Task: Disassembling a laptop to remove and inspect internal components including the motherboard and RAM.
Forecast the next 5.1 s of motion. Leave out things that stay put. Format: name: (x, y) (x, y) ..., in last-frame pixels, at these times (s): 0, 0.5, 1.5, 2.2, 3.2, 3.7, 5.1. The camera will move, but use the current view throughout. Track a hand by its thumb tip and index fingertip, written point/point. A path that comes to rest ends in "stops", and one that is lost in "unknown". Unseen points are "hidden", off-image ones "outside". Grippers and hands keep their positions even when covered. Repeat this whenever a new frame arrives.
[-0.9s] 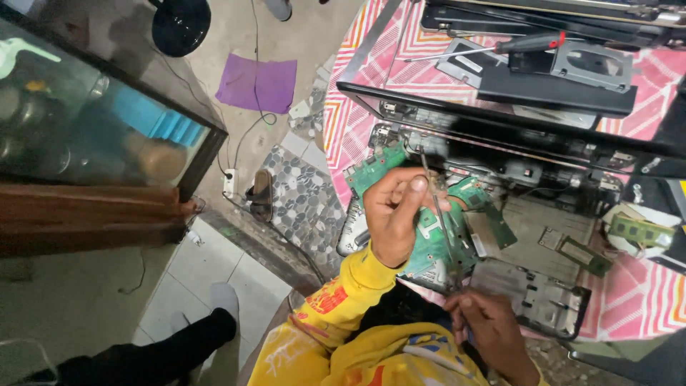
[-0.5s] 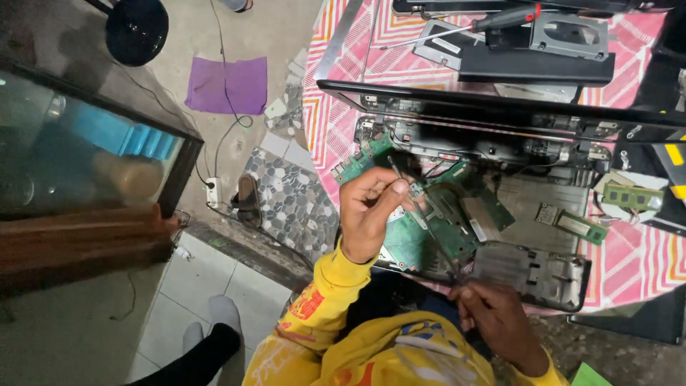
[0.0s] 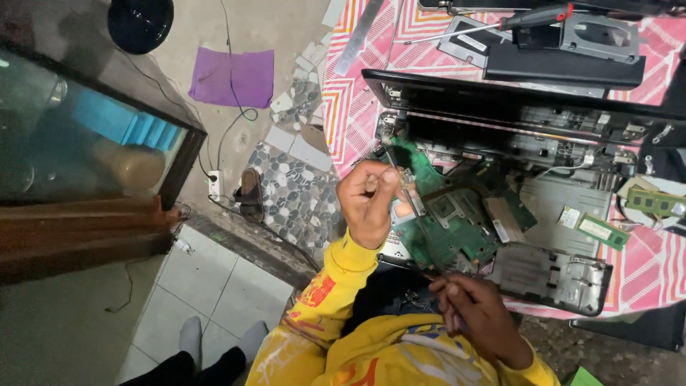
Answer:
long metal laptop hinge bracket: (417, 218) (425, 214) (457, 213) (464, 223) (480, 229) (487, 229) (482, 236)
left hand: (393, 177)/(395, 181) (407, 191)/(395, 161) (422, 183)/(444, 166) (438, 200)/(452, 181) (448, 194)/(453, 184) (448, 201)/(456, 176) (452, 204)/(468, 183)
right hand: (450, 288)/(437, 295) (454, 285)/(442, 294) (484, 284)/(477, 278) (491, 286)/(488, 276) (513, 286)/(516, 279) (517, 286)/(520, 279) (507, 297)/(506, 286)

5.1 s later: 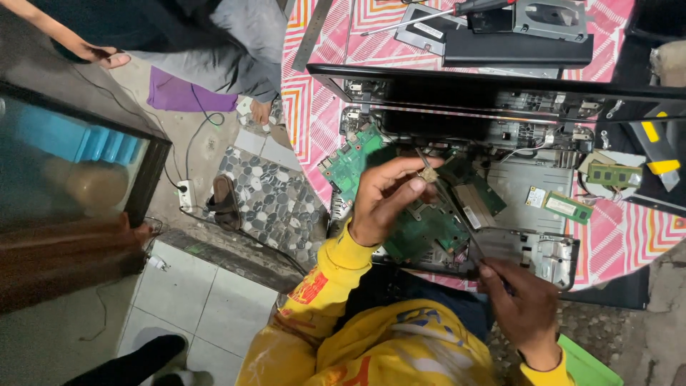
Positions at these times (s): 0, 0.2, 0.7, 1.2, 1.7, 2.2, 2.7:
long metal laptop hinge bracket: (458, 214) (456, 216) (453, 218) (450, 221) (443, 220) (427, 223) (430, 222)
left hand: (424, 186)/(438, 163) (428, 182)/(441, 174) (410, 182)/(435, 170) (419, 188)/(441, 177) (421, 200)/(434, 182) (413, 210)/(423, 192) (406, 199)/(417, 183)
right hand: (488, 272)/(486, 262) (485, 276)/(482, 267) (480, 279)/(471, 273) (475, 287)/(460, 287) (469, 286)/(456, 287) (463, 286)/(452, 287) (458, 283)/(445, 286)

